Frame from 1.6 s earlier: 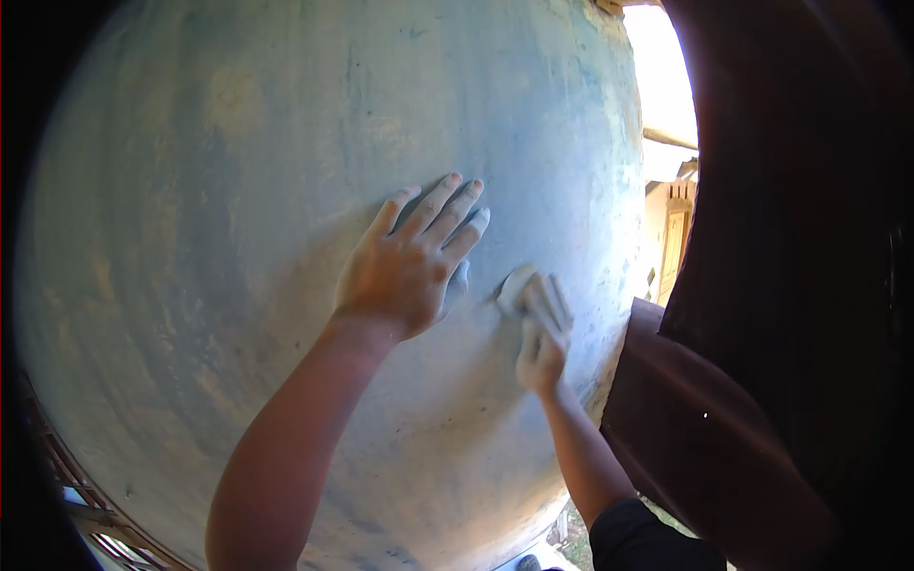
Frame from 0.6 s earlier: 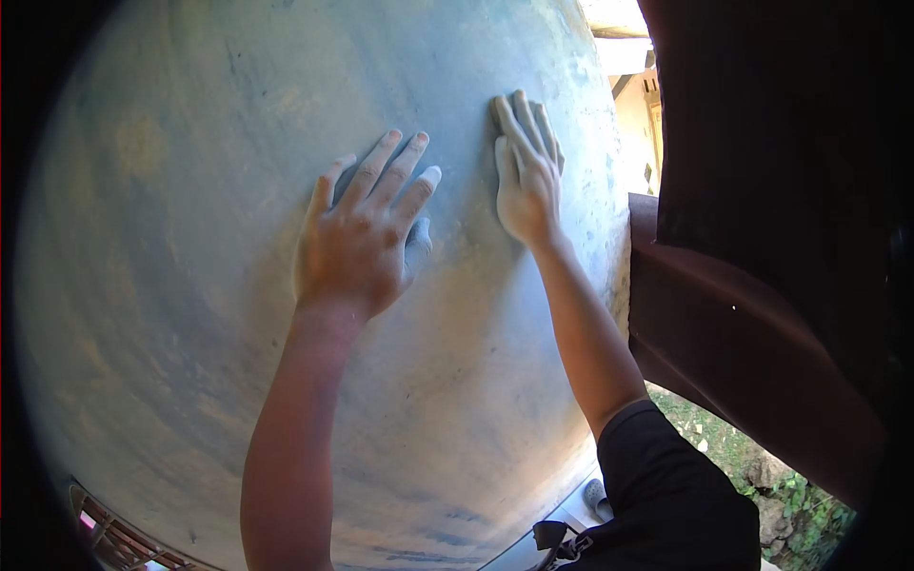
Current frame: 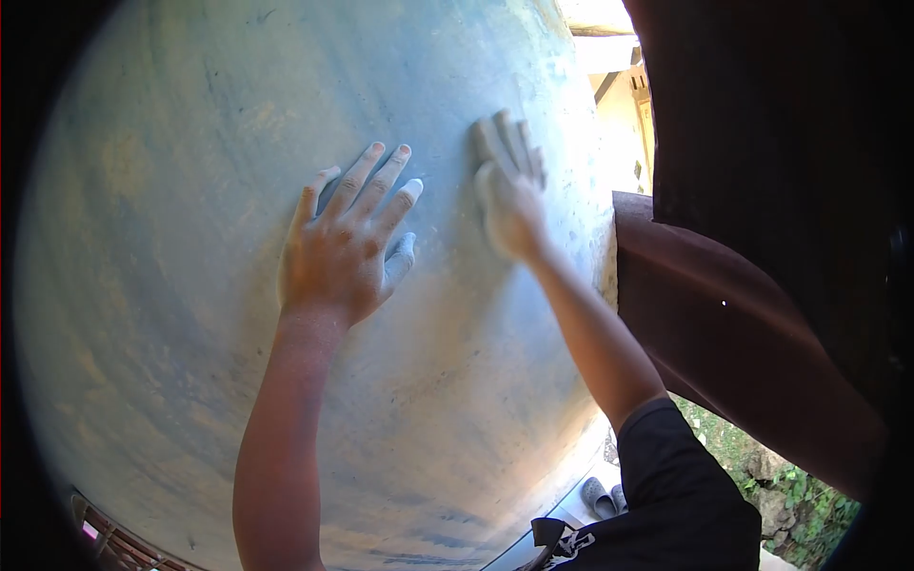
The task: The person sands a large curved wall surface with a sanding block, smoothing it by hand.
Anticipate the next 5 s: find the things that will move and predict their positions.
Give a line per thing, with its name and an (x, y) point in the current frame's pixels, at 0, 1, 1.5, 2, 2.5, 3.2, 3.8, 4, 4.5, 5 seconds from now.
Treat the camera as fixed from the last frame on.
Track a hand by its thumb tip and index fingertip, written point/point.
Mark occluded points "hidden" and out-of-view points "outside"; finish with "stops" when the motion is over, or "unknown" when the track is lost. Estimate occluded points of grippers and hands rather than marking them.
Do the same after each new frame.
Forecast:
small folded sandpaper pad: (490, 137) (511, 51) (500, 18) (521, 27) (508, 9) outside outside (418, 51) outside outside
left hand: (399, 233)/(412, 188) (390, 220)/(398, 179) (388, 174)/(394, 134) (412, 128)/(413, 91) (396, 121)/(412, 54) (399, 103)/(406, 48) (397, 108)/(402, 58) (351, 105)/(358, 51) (318, 103)/(326, 43) (310, 109)/(315, 50)
right hand: (485, 170)/(482, 126) (503, 65)/(500, 33) (505, 37)/(489, 6) (519, 56)/(500, 26) (501, 39)/(482, 9) (499, 9)/outside outside (434, 78)/(400, 53) (399, 5)/outside outside

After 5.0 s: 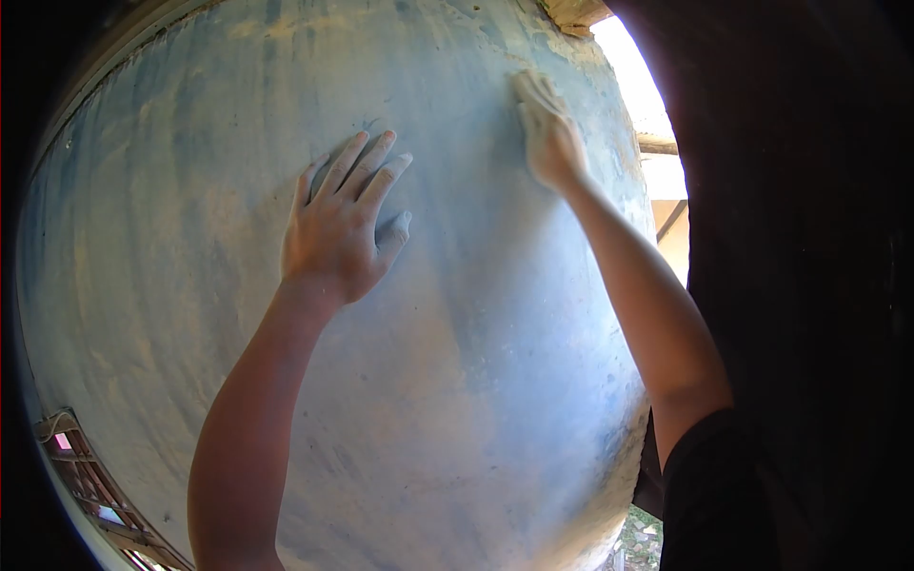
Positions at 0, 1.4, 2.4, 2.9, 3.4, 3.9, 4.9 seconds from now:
small folded sandpaper pad: (527, 89) (527, 94) (572, 104) (562, 101) (497, 272) (554, 104) (538, 129)
left hand: (387, 215)/(400, 160) (419, 223)/(425, 182) (394, 226)/(398, 183) (396, 238)/(399, 192) (399, 240)/(403, 195) (400, 240)/(405, 197) (438, 229)/(447, 179)
right hand: (523, 100)/(518, 70) (520, 111)/(518, 89) (579, 120)/(570, 92) (572, 116)/(563, 95) (504, 316)/(487, 284) (537, 115)/(538, 85) (541, 153)/(522, 119)

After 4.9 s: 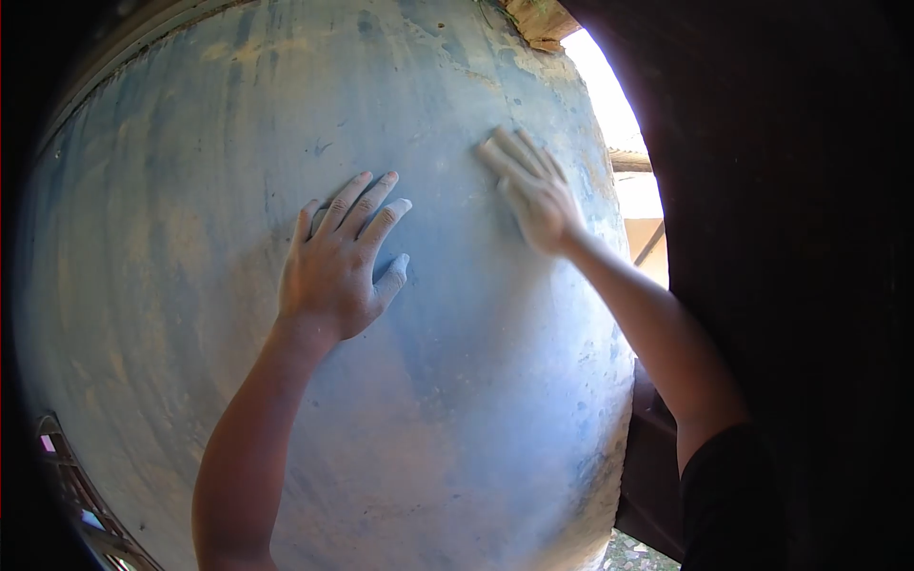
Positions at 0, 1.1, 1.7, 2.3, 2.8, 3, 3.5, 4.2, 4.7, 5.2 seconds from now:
small folded sandpaper pad: (497, 150) (503, 190) (465, 178) (464, 191) (350, 275) (418, 139) (406, 168) (434, 121) (336, 151) (270, 168)
left hand: (389, 256)/(397, 205) (390, 254)/(403, 204) (392, 257)/(401, 192) (381, 247)/(384, 196) (298, 235)/(299, 175) (299, 237)/(300, 179) (290, 242)/(283, 181) (238, 241)/(227, 183) (230, 228)/(222, 170) (228, 229)/(223, 173)
right hand: (500, 175)/(481, 139) (513, 226)/(483, 196) (472, 214)/(443, 180) (467, 228)/(437, 196) (355, 333)/(318, 292) (417, 168)/(403, 131) (411, 203)/(396, 160) (428, 143)/(424, 108) (344, 177)/(330, 137) (277, 204)/(261, 163)

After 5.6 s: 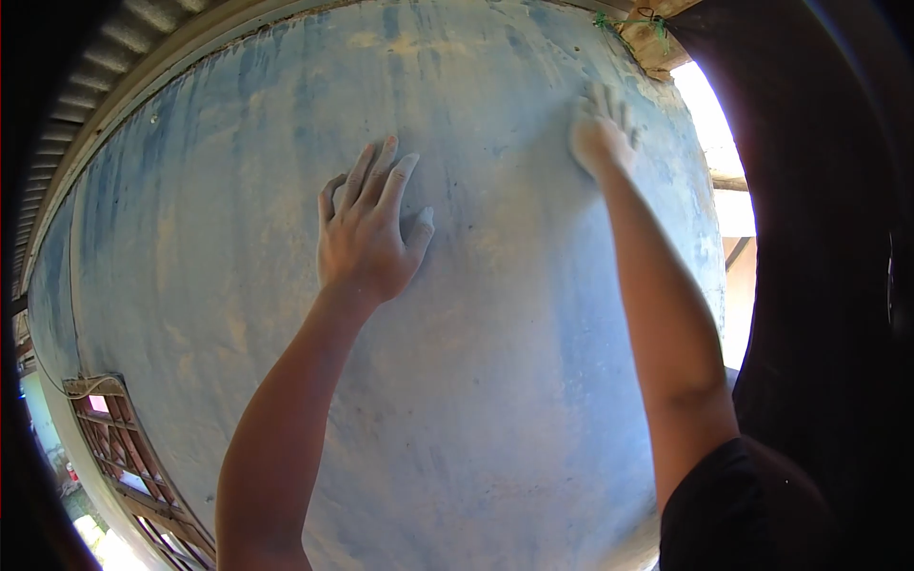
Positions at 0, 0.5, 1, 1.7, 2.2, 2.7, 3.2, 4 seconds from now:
small folded sandpaper pad: (593, 106) (606, 121) (512, 142) (568, 151) (478, 166) (474, 160) (494, 166) (616, 200)
left hand: (412, 213)/(411, 157) (382, 210)/(381, 154) (391, 221)/(394, 170) (390, 222)/(400, 173) (391, 225)/(401, 174) (390, 225)/(401, 177) (385, 227)/(399, 180) (469, 221)/(485, 170)
right hand: (582, 101)/(592, 78) (588, 132)/(583, 100) (514, 166)/(501, 127) (576, 175)/(570, 140) (480, 197)/(459, 161) (485, 176)/(452, 145) (510, 183)/(486, 153) (628, 222)/(618, 191)

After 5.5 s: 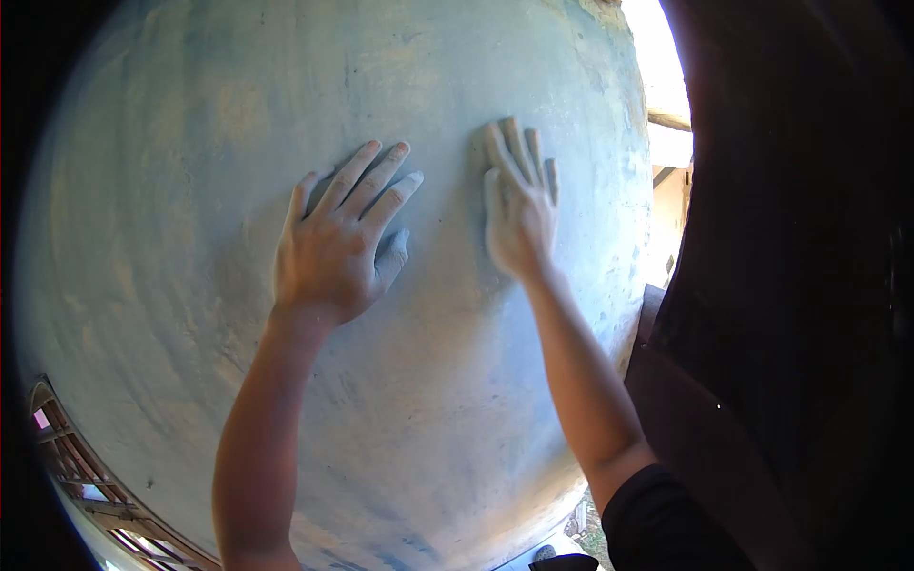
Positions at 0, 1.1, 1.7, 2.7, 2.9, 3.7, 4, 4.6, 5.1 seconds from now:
small folded sandpaper pad: (501, 143) (523, 128) (579, 129) (502, 229) (580, 164) (477, 149) (555, 149) (493, 138) (470, 204)
left hand: (388, 231)/(411, 178) (404, 303)/(411, 251) (400, 304)/(411, 262) (341, 234)/(354, 189) (352, 229)/(365, 181) (371, 226)/(381, 179) (378, 227)/(383, 184) (379, 231)/(386, 192) (376, 239)/(379, 209)
right hand: (494, 164)/(502, 123) (502, 150)/(515, 109) (565, 136)/(574, 108) (500, 254)/(503, 209) (562, 178)/(577, 150) (456, 182)/(461, 131) (539, 167)/(549, 129) (480, 167)/(485, 119) (464, 241)/(444, 195)

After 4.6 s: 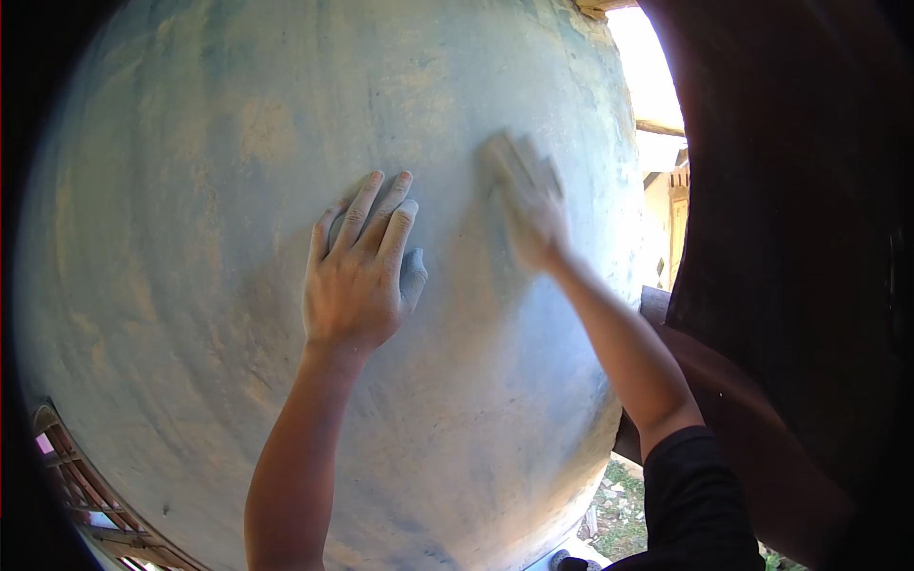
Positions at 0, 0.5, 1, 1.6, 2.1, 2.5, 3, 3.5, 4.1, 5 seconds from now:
small folded sandpaper pad: (501, 157) (484, 221) (465, 263) (482, 256) (479, 220) (529, 125) (581, 164) (549, 192) (481, 252) (563, 255)
left hand: (401, 250)/(407, 212) (400, 259)/(403, 229) (401, 259)/(404, 229) (408, 266)/(410, 232) (409, 266)/(417, 227) (406, 271)/(424, 226) (406, 272)/(427, 231) (407, 271)/(430, 229) (354, 292)/(364, 243) (446, 368)/(455, 325)
right hand: (490, 185)/(492, 138) (479, 257)/(458, 214) (461, 307)/(438, 261) (472, 292)/(460, 246) (474, 256)/(469, 203) (512, 148)/(525, 105) (574, 189)/(577, 151) (536, 226)/(533, 181) (484, 284)/(459, 251) (550, 277)/(556, 237)

